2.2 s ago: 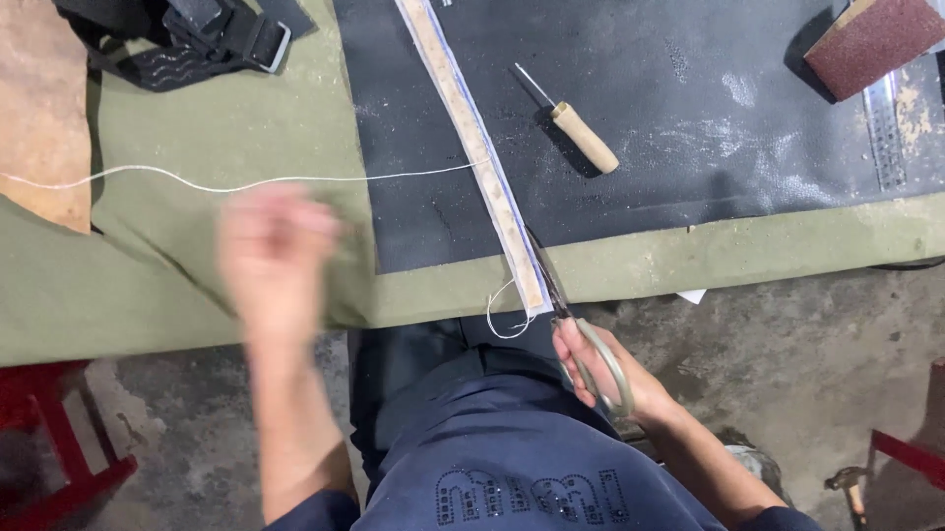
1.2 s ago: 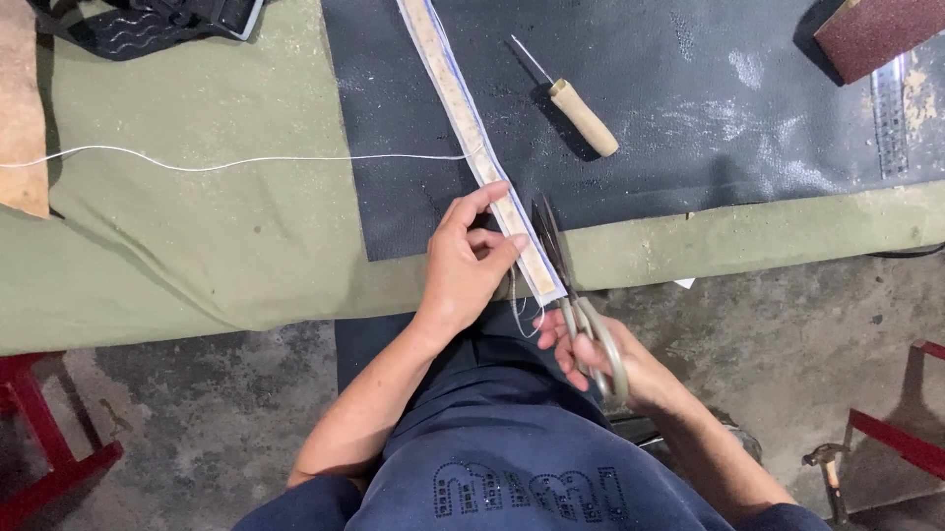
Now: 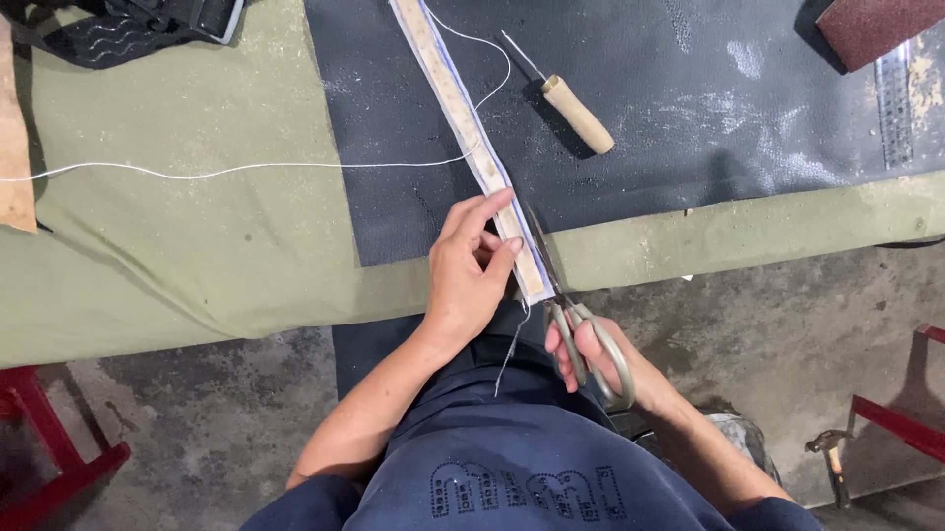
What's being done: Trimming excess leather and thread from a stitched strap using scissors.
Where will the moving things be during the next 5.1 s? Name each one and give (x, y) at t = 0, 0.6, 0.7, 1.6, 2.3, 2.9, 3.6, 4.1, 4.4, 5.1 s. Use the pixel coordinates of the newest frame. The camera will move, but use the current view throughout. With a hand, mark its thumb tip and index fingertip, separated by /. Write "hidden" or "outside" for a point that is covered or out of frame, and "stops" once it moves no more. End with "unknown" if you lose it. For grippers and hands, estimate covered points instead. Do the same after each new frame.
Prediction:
long tan stitched leather strap with white threads: (464, 125) (463, 127) (462, 127) (459, 120) (451, 88) (452, 106) (460, 116) (463, 116) (459, 114) (440, 79)
large metal scissors: (565, 305) (561, 305) (561, 305) (560, 306) (562, 305) (563, 296) (566, 298) (562, 296) (562, 295) (553, 271)
left hand: (513, 243)/(505, 191) (510, 249)/(504, 199) (509, 248)/(504, 201) (503, 243)/(503, 211) (502, 244)/(502, 215) (503, 253)/(494, 215) (502, 232)/(503, 217) (505, 234)/(504, 219) (500, 229)/(497, 215) (497, 218)/(498, 198)
right hand: (579, 322)/(547, 351) (556, 312)/(550, 352) (555, 311)/(550, 351) (556, 303)/(548, 345) (554, 300)/(549, 344) (560, 300)/(549, 340) (563, 297)/(557, 345) (555, 296)/(567, 345) (544, 310)/(563, 340) (555, 284)/(563, 336)

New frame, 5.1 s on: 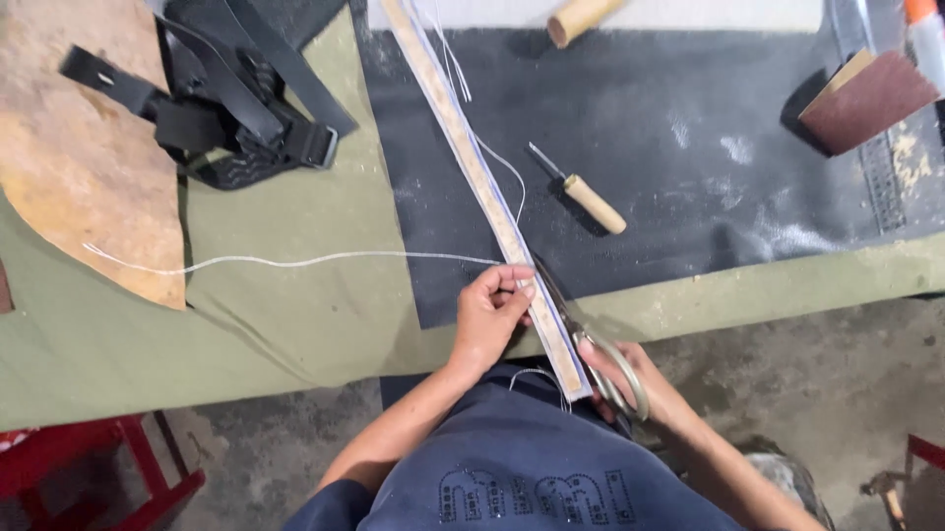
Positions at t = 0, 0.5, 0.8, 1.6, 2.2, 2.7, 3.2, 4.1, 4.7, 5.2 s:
long tan stitched leather strap with white threads: (484, 192) (491, 199) (493, 199) (490, 195) (502, 197) (486, 189) (504, 197) (500, 203) (505, 228) (512, 240)
large metal scissors: (579, 333) (580, 341) (579, 340) (577, 333) (584, 330) (587, 331) (600, 326) (591, 326) (593, 351) (592, 351)
left hand: (531, 289)/(531, 272) (533, 288)/(538, 274) (533, 287)/(538, 274) (531, 293)/(529, 277) (536, 283)/(507, 222) (509, 240)/(490, 212) (508, 241)/(506, 212) (189, 337)/(132, 340) (523, 283)/(518, 244) (532, 295)/(520, 253)
right hand: (580, 345)/(589, 388) (584, 348)/(575, 384) (580, 348)/(571, 386) (572, 330)/(582, 393) (553, 357)/(573, 385) (553, 368)/(578, 386) (556, 355)/(573, 374) (559, 355)/(579, 371) (566, 377)/(590, 394) (585, 360)/(574, 391)

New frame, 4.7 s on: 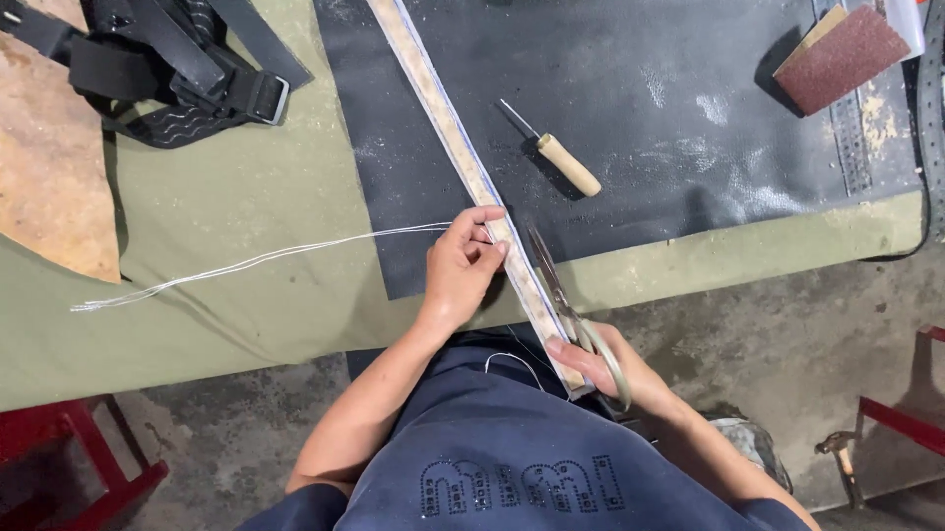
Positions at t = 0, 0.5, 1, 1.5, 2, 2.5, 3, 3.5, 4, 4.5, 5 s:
long tan stitched leather strap with white threads: (480, 189) (487, 202) (491, 206) (496, 208) (501, 225) (503, 232) (506, 236) (508, 248) (509, 251) (510, 253) (497, 219)
large metal scissors: (571, 316) (571, 315) (567, 314) (572, 313) (578, 316) (572, 315) (573, 314) (571, 313) (571, 313) (572, 315) (556, 266)
left hand: (499, 247)/(494, 207) (509, 260)/(495, 216) (512, 264)/(490, 220) (519, 272)/(509, 243) (518, 272)/(524, 257) (524, 281)/(522, 258) (520, 279)/(523, 254) (523, 281)/(524, 254) (519, 279)/(511, 265) (518, 276)/(500, 243) (481, 207)/(466, 168)
right hand: (545, 343)/(569, 359) (564, 324)/(553, 357) (557, 321)/(555, 355) (561, 315)/(552, 354) (566, 319)/(556, 356) (561, 316)/(561, 352) (565, 316)/(542, 345) (559, 314)/(551, 352) (558, 313)/(551, 352) (560, 314)/(566, 353) (546, 263)/(538, 316)

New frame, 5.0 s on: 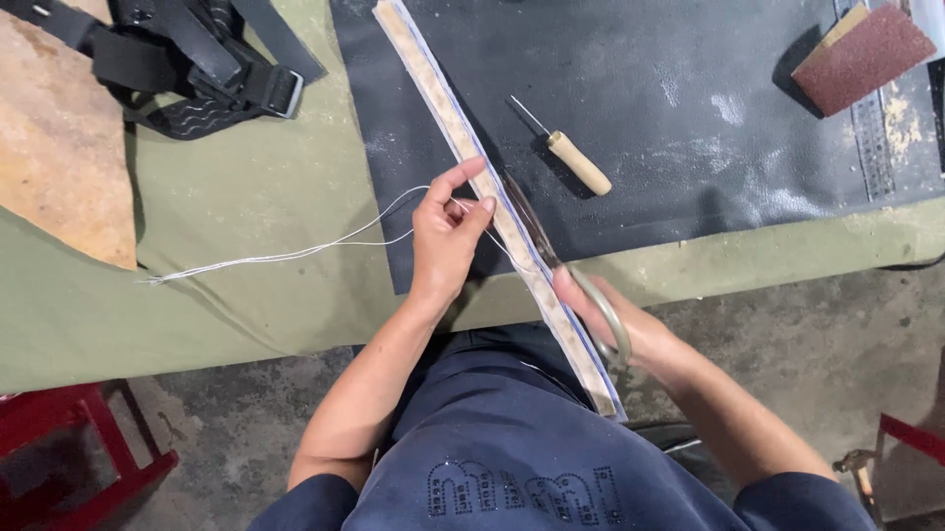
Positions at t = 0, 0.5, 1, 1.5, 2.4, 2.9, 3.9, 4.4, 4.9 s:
long tan stitched leather strap with white threads: (503, 218) (490, 178) (484, 175) (486, 194) (485, 213) (492, 222) stops
large metal scissors: (561, 265) (536, 219) (534, 222) (529, 229) (533, 246) (540, 251) stops
left hand: (488, 206)/(474, 167) (483, 170)/(461, 128) (481, 168)/(454, 114) (482, 176)/(453, 123) (480, 186)/(444, 122) (483, 195)/(445, 133) (482, 195)/(445, 137) (485, 201)/(442, 137) (484, 203)/(436, 137)
right hand: (551, 262)/(542, 316) (527, 226)/(514, 251) (530, 227)/(526, 260) (522, 231)/(520, 265) (521, 251)/(509, 264) (528, 261)/(522, 271) (529, 264)/(515, 263) (511, 264)/(491, 245) (516, 264)/(498, 246)

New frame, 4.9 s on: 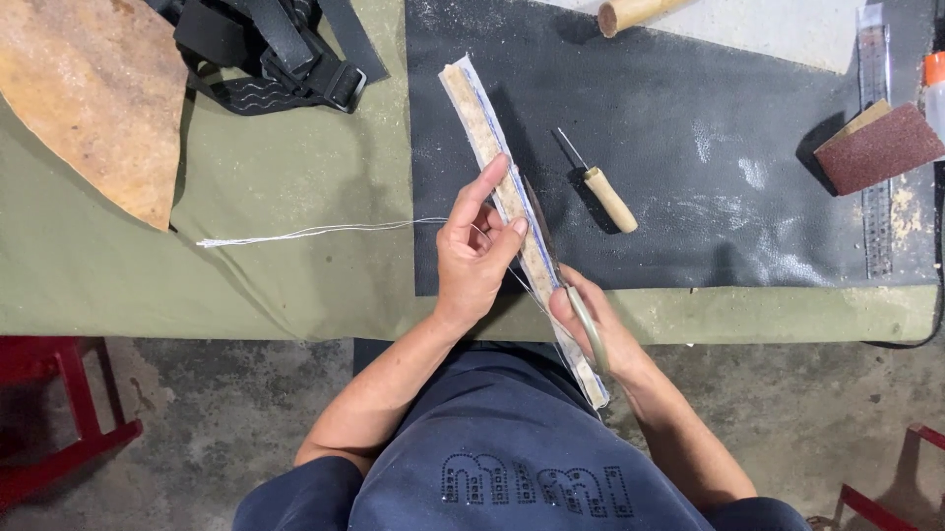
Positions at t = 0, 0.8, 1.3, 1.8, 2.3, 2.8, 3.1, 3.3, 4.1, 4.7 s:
long tan stitched leather strap with white threads: (527, 240) (530, 247) (533, 253) (532, 259) (538, 269) (541, 284) (538, 287) (538, 286) (539, 284) (547, 293)
left hand: (526, 222)/(493, 153) (528, 222)/(504, 168) (529, 221)/(503, 159) (528, 209)/(507, 152) (532, 219)/(503, 152) (528, 220)/(509, 162) (526, 225)/(501, 158) (525, 225)/(496, 155) (523, 215)/(496, 156) (539, 230)/(514, 164)
right hand: (545, 283)/(523, 264) (551, 289)/(530, 274) (547, 281)/(538, 296) (550, 289)/(525, 261) (549, 285)/(529, 273) (552, 284)/(522, 257) (549, 288)/(524, 266) (549, 287)/(522, 270) (540, 279)/(520, 268) (547, 274)/(524, 252)

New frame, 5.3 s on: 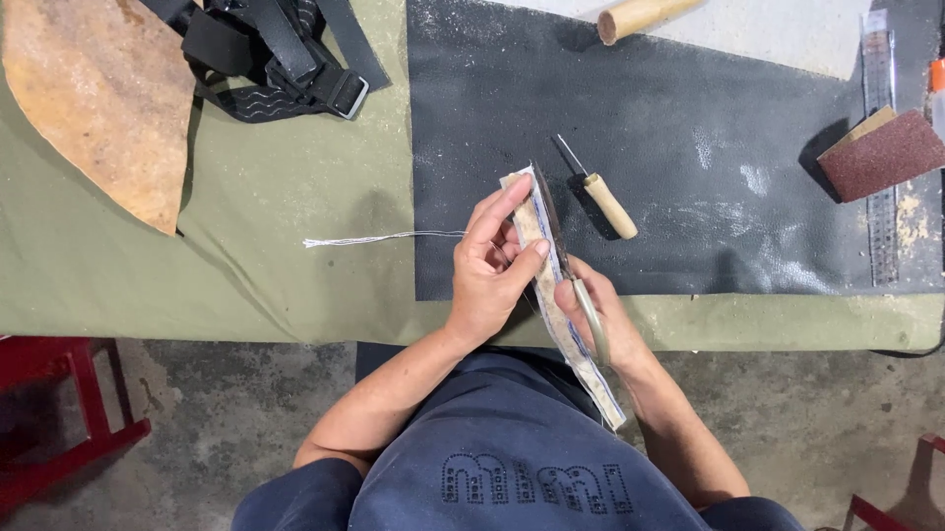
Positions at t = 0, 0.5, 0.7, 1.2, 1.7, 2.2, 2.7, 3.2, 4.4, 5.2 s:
long tan stitched leather strap with white threads: (551, 301) (551, 303) (550, 307) (548, 307) (512, 265) (529, 221) (529, 221) (529, 221) (539, 228) (496, 176)
large metal scissors: (571, 274) (574, 274) (577, 272) (578, 262) (581, 260) (625, 264) (630, 247) (626, 253) (634, 328) (624, 332)
left hand: (545, 244)/(522, 180) (540, 238)/(528, 185) (545, 244)/(534, 190) (539, 235)/(528, 184) (454, 162)/(435, 145) (423, 72)/(424, 42) (208, 73)/(227, 80) (367, 265)/(369, 264) (545, 270)/(546, 192) (503, 258)/(487, 208)
right hand: (554, 281)/(534, 260) (558, 280)/(530, 247) (561, 279)/(537, 263) (575, 274)/(561, 292) (582, 271)/(554, 289) (628, 273)/(578, 290) (605, 241)/(596, 253) (617, 275)/(580, 270) (604, 363)/(631, 339) (609, 352)/(597, 349)

